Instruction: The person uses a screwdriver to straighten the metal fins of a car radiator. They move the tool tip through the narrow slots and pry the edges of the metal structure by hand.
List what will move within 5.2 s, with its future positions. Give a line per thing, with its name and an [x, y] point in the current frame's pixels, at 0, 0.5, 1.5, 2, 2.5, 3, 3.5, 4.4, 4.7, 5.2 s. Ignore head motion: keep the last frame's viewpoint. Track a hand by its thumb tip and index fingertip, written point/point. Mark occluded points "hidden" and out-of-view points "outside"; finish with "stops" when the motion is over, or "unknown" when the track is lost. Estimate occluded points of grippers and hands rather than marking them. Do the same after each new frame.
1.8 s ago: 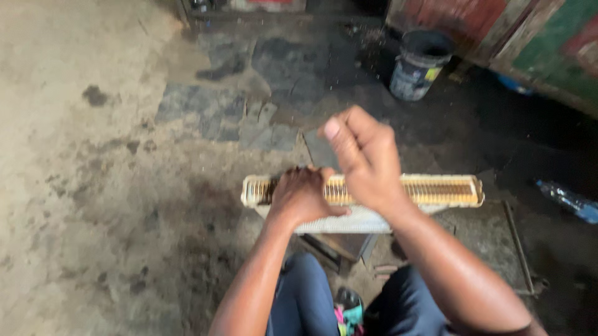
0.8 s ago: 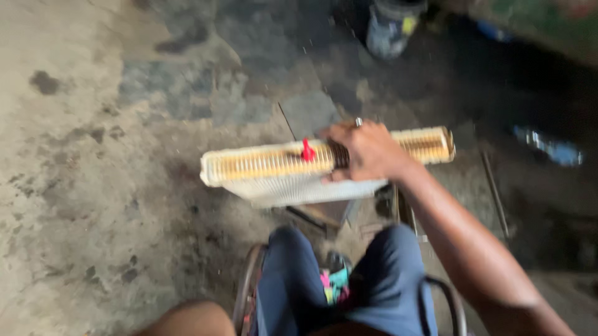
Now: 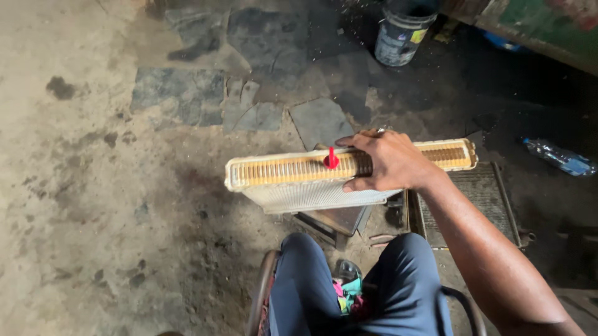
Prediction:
long thin red-handled screwdriver tool: [332, 159] [332, 159] [348, 143] [332, 140] [332, 153] [341, 132] [334, 128] [347, 124] [332, 154] [332, 130]
left hand: [151, 167]/[119, 139] [128, 197]/[124, 189] [367, 157]/[366, 124] [347, 145]/[343, 112] [343, 163]/[339, 136] [356, 151]/[352, 116] [356, 143]/[345, 104] [362, 141]/[356, 102] [340, 165]/[338, 139] [349, 144]/[346, 114]
right hand: [353, 192]/[345, 142] [349, 190]/[345, 139] [348, 188]/[354, 153] [348, 187]/[345, 143] stops

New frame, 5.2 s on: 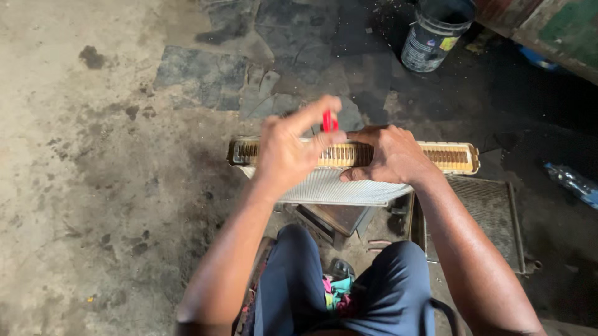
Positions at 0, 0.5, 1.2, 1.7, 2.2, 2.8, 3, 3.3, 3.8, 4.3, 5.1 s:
long thin red-handled screwdriver tool: [329, 122] [334, 112] [331, 129] [332, 87] [305, 58] outside outside outside [353, 39] [323, 79] hidden
left hand: [344, 136]/[342, 106] [341, 131]/[333, 93] [344, 140]/[336, 110] [349, 79]/[351, 53] outside outside outside outside [368, 31]/[374, 32] [337, 68]/[337, 56] [376, 39]/[356, 94]
right hand: [345, 184]/[347, 139] [347, 182]/[344, 141] [345, 185]/[348, 144] [346, 184]/[353, 151] [344, 184]/[344, 137] [344, 186]/[345, 139] [343, 187]/[344, 139] [344, 187]/[345, 140] [349, 183]/[349, 151] [345, 184]/[349, 149] [344, 187]/[345, 143]

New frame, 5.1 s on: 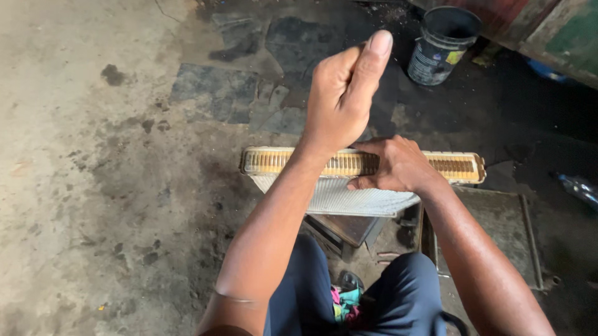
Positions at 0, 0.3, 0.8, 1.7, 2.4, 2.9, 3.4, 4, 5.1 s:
long thin red-handled screwdriver tool: hidden hidden hidden [380, 94] [355, 129] [345, 122] [335, 140] hidden hidden
left hand: [383, 51]/[364, 101] [357, 30]/[347, 88] [400, 29]/[375, 78] [412, 84]/[389, 100] [363, 135]/[350, 109] [336, 185]/[314, 138] [328, 181]/[315, 143] [325, 178]/[320, 147] [327, 174]/[316, 149]
right hand: [351, 191]/[353, 149] [349, 189]/[351, 145] [351, 188]/[353, 154] [353, 191]/[362, 156] [357, 190]/[357, 152] [346, 79]/[337, 70] [306, 104]/[304, 92] [308, 117]/[311, 125] [298, 110]/[313, 115]

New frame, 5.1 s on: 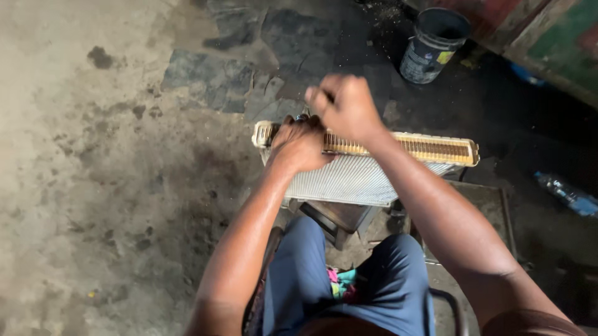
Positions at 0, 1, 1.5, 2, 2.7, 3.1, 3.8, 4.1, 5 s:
long thin red-handled screwdriver tool: hidden [346, 132] [347, 133] [346, 140] [347, 141] [347, 142] [360, 109] hidden hidden
right hand: [310, 97]/[323, 102] [321, 62]/[334, 71] [321, 77]/[331, 83] [314, 84]/[327, 92] [317, 85]/[326, 91] [319, 100]/[327, 105] [355, 29]/[349, 55] [319, 94]/[326, 110] [325, 88]/[327, 105]

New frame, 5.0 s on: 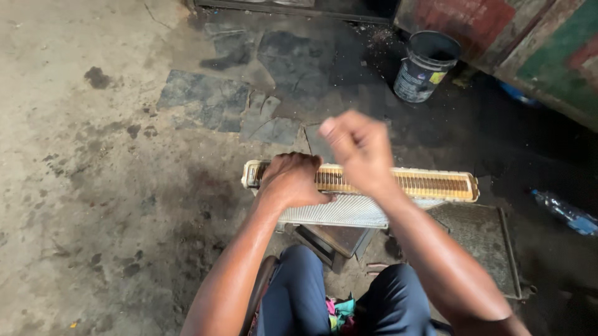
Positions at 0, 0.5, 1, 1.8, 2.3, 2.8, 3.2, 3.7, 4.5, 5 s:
long thin red-handled screwdriver tool: hidden [395, 118] [365, 136] [419, 105] [417, 107] [415, 107] [419, 106] [401, 108] [345, 167] [343, 156]
right hand: [328, 119]/[329, 135] [438, 7]/[442, 51] [400, 47]/[377, 65] [533, 19]/[474, 47] [540, 10]/[473, 48] [533, 10]/[470, 50] [536, 11]/[472, 54] [488, 13]/[438, 61] [356, 113]/[343, 126] [331, 168]/[333, 155]

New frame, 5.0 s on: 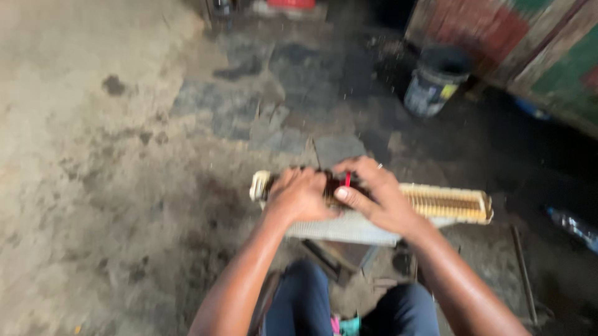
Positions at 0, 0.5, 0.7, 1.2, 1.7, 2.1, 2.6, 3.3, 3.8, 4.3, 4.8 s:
long thin red-handled screwdriver tool: [348, 179] [381, 154] [356, 169] [377, 152] [358, 172] [346, 185] [352, 171] [348, 180] [356, 170] [355, 171] [362, 169]
right hand: [335, 191]/[337, 178] [375, 159]/[385, 128] [347, 183]/[350, 155] [363, 164]/[367, 137] [352, 179]/[353, 156] [343, 190]/[336, 169] [348, 177]/[344, 153] [350, 187]/[341, 162] [353, 177]/[352, 151] [350, 178]/[350, 155] [356, 182]/[356, 157]

